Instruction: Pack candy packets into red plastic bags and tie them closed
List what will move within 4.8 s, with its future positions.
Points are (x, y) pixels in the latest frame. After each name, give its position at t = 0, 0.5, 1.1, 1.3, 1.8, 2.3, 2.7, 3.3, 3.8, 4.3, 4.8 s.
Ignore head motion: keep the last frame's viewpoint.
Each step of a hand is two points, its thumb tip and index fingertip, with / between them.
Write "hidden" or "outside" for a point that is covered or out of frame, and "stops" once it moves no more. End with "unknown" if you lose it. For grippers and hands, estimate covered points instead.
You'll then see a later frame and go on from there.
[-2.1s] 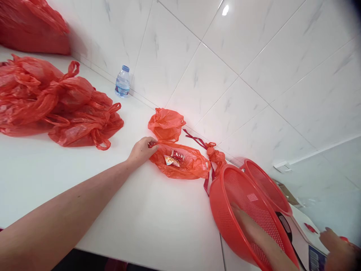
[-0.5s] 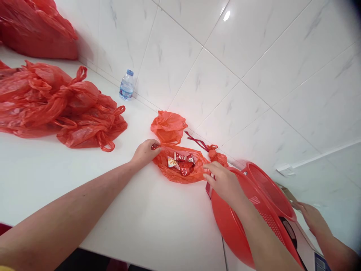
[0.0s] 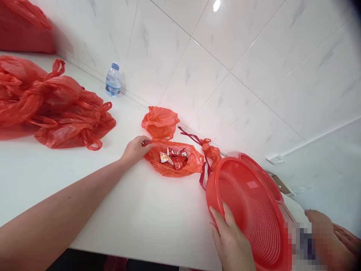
red plastic bag: (174, 160) (174, 160) (173, 160) (173, 160) (174, 161) (175, 159) (176, 160) (191, 153) (178, 153) (181, 158) (177, 161)
left hand: (151, 145)/(151, 143) (151, 145)/(151, 143) (146, 139)/(149, 136) (148, 144)/(150, 138) (151, 147)/(155, 141) (153, 136)/(150, 139) (152, 138)/(147, 143) (184, 114)/(178, 118) (153, 124)/(152, 115) (174, 158)/(175, 142) (163, 144)/(164, 145)
right hand: (214, 222)/(213, 208) (225, 224)/(224, 215) (200, 173)/(210, 162) (196, 160)/(199, 153) (194, 162)/(195, 158) (207, 154)/(205, 150) (206, 159)/(205, 160) (222, 162)/(217, 161) (223, 164)/(217, 154) (193, 161)/(194, 151) (211, 152)/(204, 146)

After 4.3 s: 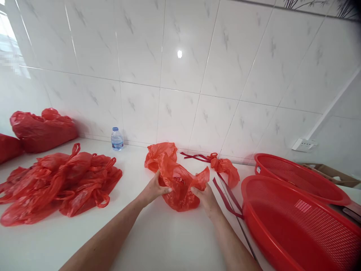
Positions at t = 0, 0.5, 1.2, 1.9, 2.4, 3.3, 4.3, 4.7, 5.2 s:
red plastic bag: (182, 187) (180, 191) (173, 193) (175, 197) (178, 197) (178, 197) (183, 198) (188, 189) (184, 199)
left hand: (173, 190)/(172, 173) (162, 179)/(166, 179) (168, 176)/(168, 177) (171, 176)/(174, 178) (177, 186)/(175, 170) (174, 179)/(178, 182) (174, 188)/(179, 187) (170, 181)/(173, 184) (185, 203)/(182, 177)
right hand: (193, 187)/(194, 175) (210, 171)/(203, 166) (192, 169)/(182, 174) (177, 177)/(175, 170) (179, 175)/(178, 178) (191, 172)/(181, 183) (188, 178)/(184, 175) (204, 179)/(201, 175) (187, 183)/(185, 184)

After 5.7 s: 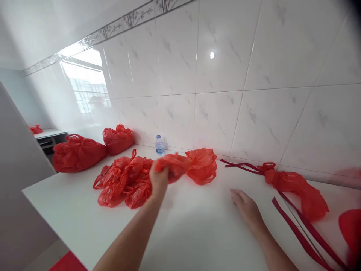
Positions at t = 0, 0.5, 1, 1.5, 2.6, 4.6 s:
red plastic bag: (174, 166) (147, 167) stops
red plastic bag: (201, 165) (201, 165) (203, 164) (214, 170) (201, 176) (243, 204)
left hand: (168, 165)/(166, 161) (155, 176)/(150, 167) (199, 179)/(196, 172) (215, 202)/(209, 179) (213, 188)/(210, 179) (208, 195)/(209, 194)
right hand: (233, 193)/(230, 192) (232, 196)/(228, 194) (232, 196)/(227, 195) (234, 190)/(241, 181) (232, 201)/(228, 201) (242, 195)/(243, 198)

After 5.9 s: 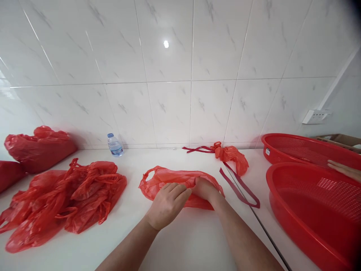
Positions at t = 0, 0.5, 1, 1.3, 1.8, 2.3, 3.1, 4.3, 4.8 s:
red plastic bag: (182, 187) (186, 187) (184, 190) (186, 187) (183, 182) (180, 175) (181, 182) (190, 185) (191, 185)
red plastic colander basket: (311, 151) (311, 151) (311, 151) (311, 151) (311, 151) (274, 174) (328, 238) (312, 221) (312, 221)
left hand: (181, 196)/(186, 196) (171, 198)/(172, 175) (163, 203)/(179, 197) (168, 185)/(171, 173) (161, 181)/(158, 173) (161, 179)/(157, 172) (155, 176)/(153, 171) (158, 180)/(157, 175) (163, 183)/(162, 174)
right hand: (191, 191)/(196, 192) (191, 195)/(190, 185) (189, 187)/(188, 176) (189, 187)/(190, 176) (224, 165)/(223, 158) (263, 206)/(262, 198) outside unknown

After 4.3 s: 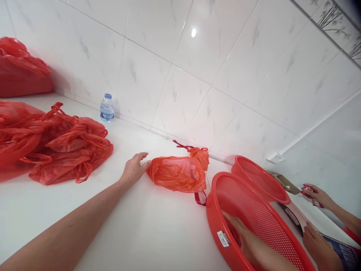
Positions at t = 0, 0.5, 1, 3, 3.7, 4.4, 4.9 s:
red plastic bag: (177, 174) (178, 174) (179, 176) (177, 174) (167, 172) (167, 169) (174, 163)
handful of red candy packets: hidden hidden (224, 180) (163, 173) (163, 173) (176, 169) hidden
left hand: (150, 160)/(148, 156) (153, 164)/(153, 156) (157, 171)/(156, 158) (156, 172)/(156, 161) (143, 161)/(145, 160) (148, 144)/(144, 147) (162, 115)/(157, 115)

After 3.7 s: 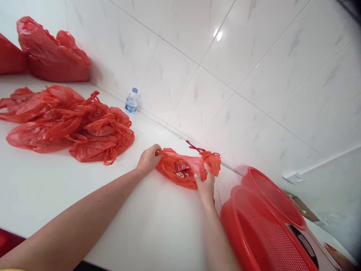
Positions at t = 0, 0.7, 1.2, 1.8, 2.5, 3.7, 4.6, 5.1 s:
red plastic bag: (180, 169) (182, 167) (196, 162) (195, 168) (186, 173) (179, 168) (180, 167) (178, 170)
handful of red candy packets: (182, 169) (198, 168) hidden hidden hidden hidden hidden hidden
left hand: (160, 155)/(162, 154) (168, 140)/(164, 142) (191, 114)/(186, 113) (173, 122)/(171, 122) (177, 151)/(178, 152) (174, 148)/(174, 150) (168, 146)/(166, 151) (173, 150)/(170, 151)
right hand: (197, 173)/(204, 167) (208, 175)/(202, 174) (241, 160)/(227, 160) (237, 153)/(231, 146) (203, 171)/(199, 169) (186, 156)/(186, 152) (189, 157)/(185, 152) (185, 153)/(182, 153)

